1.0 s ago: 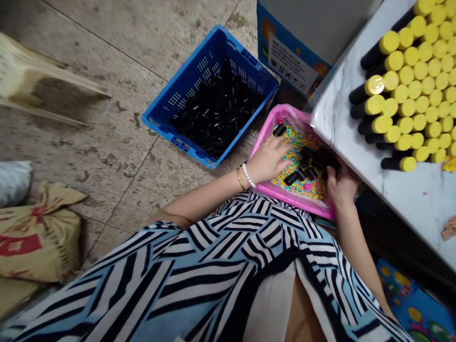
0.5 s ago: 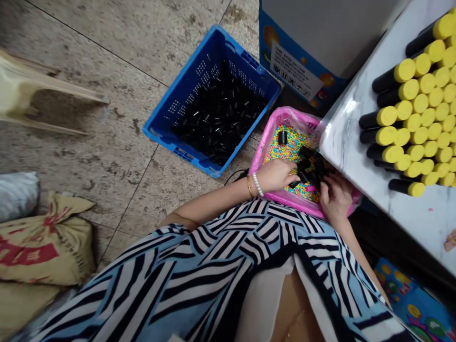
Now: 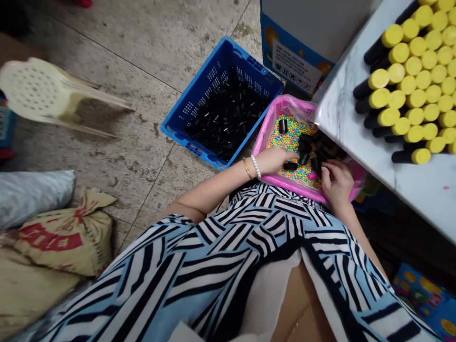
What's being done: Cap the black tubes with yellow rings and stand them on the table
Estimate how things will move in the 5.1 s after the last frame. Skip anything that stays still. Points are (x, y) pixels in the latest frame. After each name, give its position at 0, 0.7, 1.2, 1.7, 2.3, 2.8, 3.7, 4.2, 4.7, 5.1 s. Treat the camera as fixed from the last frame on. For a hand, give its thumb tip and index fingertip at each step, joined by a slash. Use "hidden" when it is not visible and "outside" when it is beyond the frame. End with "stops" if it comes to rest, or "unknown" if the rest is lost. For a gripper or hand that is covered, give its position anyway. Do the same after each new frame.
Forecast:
black tube: (290, 166) (301, 179) (305, 179) (307, 180) (309, 182) (311, 184) (310, 181) (318, 179) (374, 169) (372, 156)
small pink plastic piece: (312, 176) (312, 176) (312, 176) (312, 176) (314, 177) (326, 176) (327, 175) hidden hidden hidden
yellow ring cap: hidden hidden hidden hidden hidden hidden hidden hidden outside (447, 156)
left hand: (285, 160)/(298, 158) (303, 179)/(302, 180) (305, 180)/(307, 175) (315, 178)/(321, 178) (314, 190)/(310, 178) (311, 189)/(317, 183) (311, 187)/(319, 183) (321, 183)/(321, 179) (375, 176)/(382, 167) (385, 161)/(381, 155)
right hand: (325, 169)/(323, 165) (325, 173)/(326, 168) (335, 175)/(331, 171) (335, 173)/(331, 167) (339, 172)/(334, 168) (339, 174)/(335, 169) (341, 175)/(338, 170) (338, 175)/(334, 171) outside (438, 161)/(451, 157)

